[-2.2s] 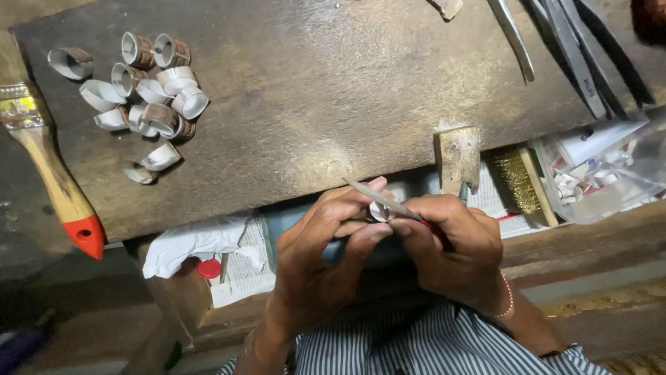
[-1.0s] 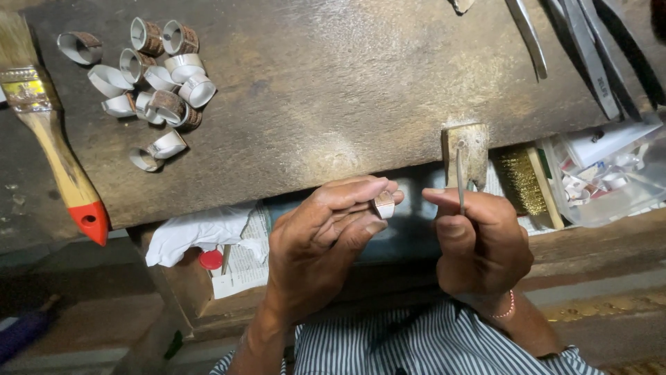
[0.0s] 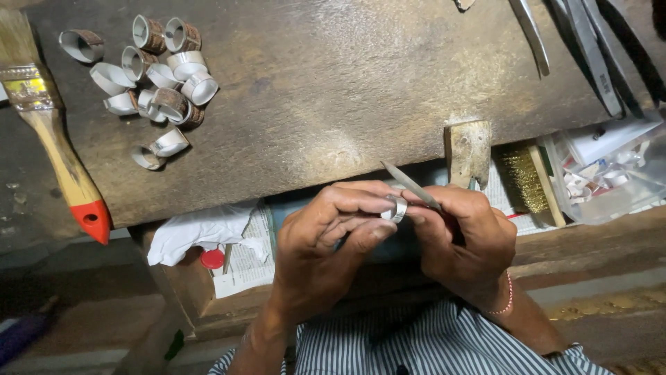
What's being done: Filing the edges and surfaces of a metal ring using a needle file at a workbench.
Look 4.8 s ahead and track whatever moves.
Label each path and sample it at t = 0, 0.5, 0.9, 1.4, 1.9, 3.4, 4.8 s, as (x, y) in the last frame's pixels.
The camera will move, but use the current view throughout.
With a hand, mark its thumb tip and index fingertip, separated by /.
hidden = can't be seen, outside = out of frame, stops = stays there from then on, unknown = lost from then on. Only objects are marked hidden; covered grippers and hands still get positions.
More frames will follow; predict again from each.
needle file with red handle: (418, 191) (406, 192) (398, 191) (391, 190) (406, 192) (396, 198) (393, 201)
right hand: (418, 212)/(424, 194) (416, 213)/(419, 193) (414, 209)/(417, 193) (410, 209)/(413, 193) (418, 213)/(410, 202) (407, 217)/(407, 217) (406, 222)/(402, 217)

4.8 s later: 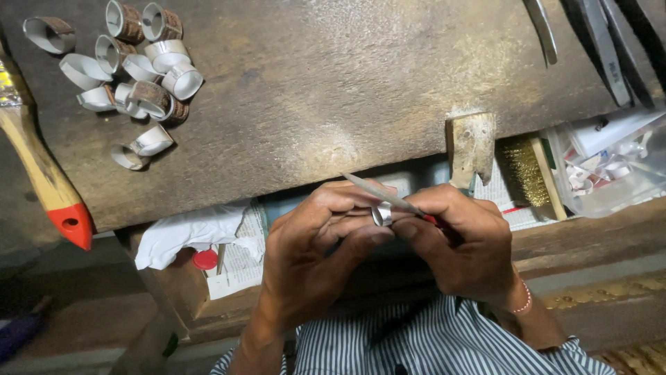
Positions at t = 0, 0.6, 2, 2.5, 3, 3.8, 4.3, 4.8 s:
silver metal ring: (382, 214) (381, 211) (365, 208) (373, 205) (364, 200) (361, 199) (356, 198) (353, 188)
needle file with red handle: (391, 199) (396, 191) (362, 164) (373, 169) (367, 152) (363, 152) (361, 152) (368, 145)
left hand: (383, 229)/(378, 211) (376, 226)/(372, 206) (369, 219)/(367, 215) (375, 227)/(380, 211) (366, 221)/(341, 205) (355, 215)/(356, 184) (344, 209)/(350, 185) (344, 190)/(355, 171)
right hand: (405, 221)/(401, 215) (403, 220)/(403, 212) (392, 195)/(388, 172) (400, 199)/(393, 173) (396, 202)/(391, 159) (399, 200)/(388, 157) (392, 209)/(388, 156) (402, 207)/(397, 157)

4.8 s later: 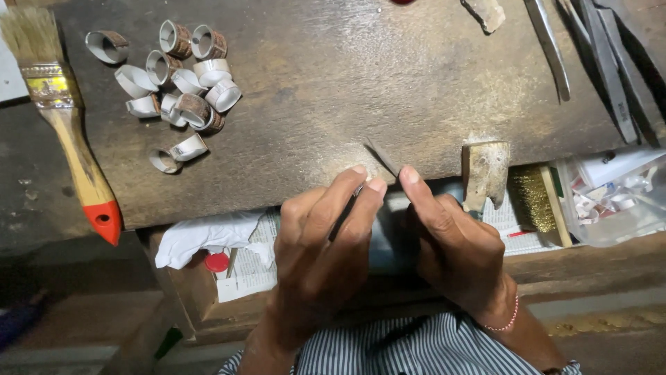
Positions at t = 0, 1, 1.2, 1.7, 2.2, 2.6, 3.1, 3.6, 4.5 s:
silver metal ring: (373, 203) (369, 183) (370, 185) (380, 179) (378, 175) (376, 176) (371, 180) (366, 182) (358, 179)
needle file with red handle: (386, 162) (375, 170) (373, 181) (380, 178) (376, 169) (384, 185) (372, 180) (370, 181) (367, 182)
left hand: (367, 204)/(379, 187) (369, 186)/(376, 190) (370, 193)/(371, 193) (377, 194)/(367, 177) (383, 189)/(385, 191) (366, 183)/(377, 189) (385, 195)/(380, 194) (359, 190)/(359, 184) (356, 192)/(358, 187)
right hand: (415, 223)/(413, 176) (425, 231)/(401, 190) (423, 242)/(401, 199) (426, 238)/(409, 198) (419, 233)/(404, 186) (442, 238)/(414, 209) (433, 239)/(405, 201) (422, 236)/(401, 202) (426, 234)/(401, 205)

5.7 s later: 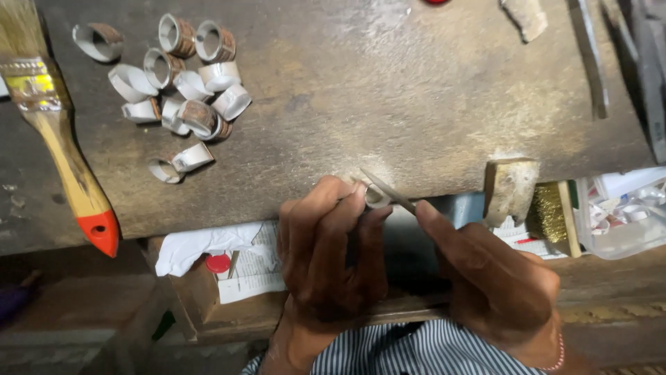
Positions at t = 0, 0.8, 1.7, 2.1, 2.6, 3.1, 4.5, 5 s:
needle file with red handle: (391, 193) (359, 182) (357, 177) (390, 196) (387, 195) (376, 192) (379, 179) (385, 187)
left hand: (375, 210)/(364, 196) (367, 207)/(362, 202) (367, 208)/(361, 198) (375, 214)/(359, 201) (386, 221)/(368, 196) (382, 213)/(355, 205) (381, 198)/(372, 198) (377, 205)/(377, 197)
right hand: (441, 244)/(423, 213) (432, 238)/(399, 206) (413, 231)/(395, 199) (441, 252)/(422, 215) (423, 265)/(421, 216) (424, 256)/(416, 211) (423, 266)/(418, 202) (434, 260)/(424, 210)

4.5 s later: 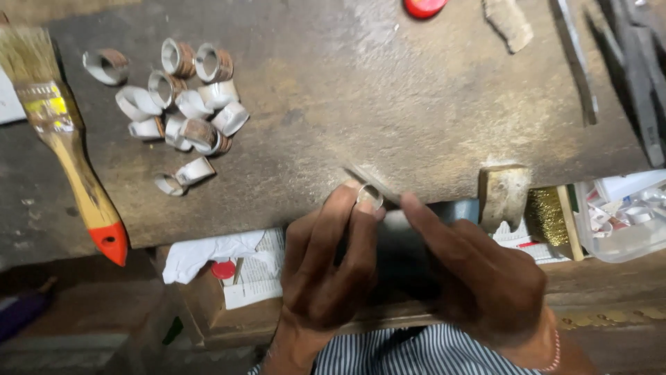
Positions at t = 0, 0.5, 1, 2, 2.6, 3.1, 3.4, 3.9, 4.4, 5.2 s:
needle file with red handle: (377, 187) (383, 195) (390, 205) (389, 208) (385, 205) (372, 200) (389, 207) (387, 208) (390, 212) (370, 194)
left hand: (378, 207)/(368, 207) (374, 214)/(373, 207) (375, 204)/(367, 211) (374, 215)/(364, 214) (375, 214)/(361, 208) (370, 217)/(360, 213) (367, 219)/(361, 211) (370, 219)/(361, 212) (361, 222)/(360, 211) (363, 219)/(360, 213)
right hand: (420, 272)/(415, 209) (433, 266)/(421, 217) (455, 265)/(419, 225) (446, 271)/(420, 231) (442, 250)/(418, 224) (424, 267)/(407, 225) (439, 260)/(419, 226) (436, 266)/(415, 232) (447, 277)/(416, 239) (427, 246)/(402, 214)

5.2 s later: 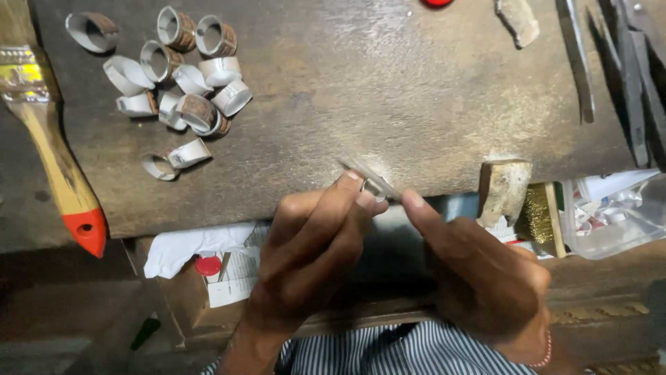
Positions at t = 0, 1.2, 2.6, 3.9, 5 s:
needle file with red handle: (375, 180) (385, 191) (385, 193) (359, 160) (376, 165)
left hand: (370, 204)/(369, 197) (377, 199)/(372, 215) (384, 210)/(378, 207) (379, 220)/(378, 203) (381, 214)/(378, 204)
right hand: (431, 233)/(407, 201) (433, 251)/(416, 210) (425, 269)/(423, 216) (414, 233)/(392, 186) (418, 238)/(408, 191)

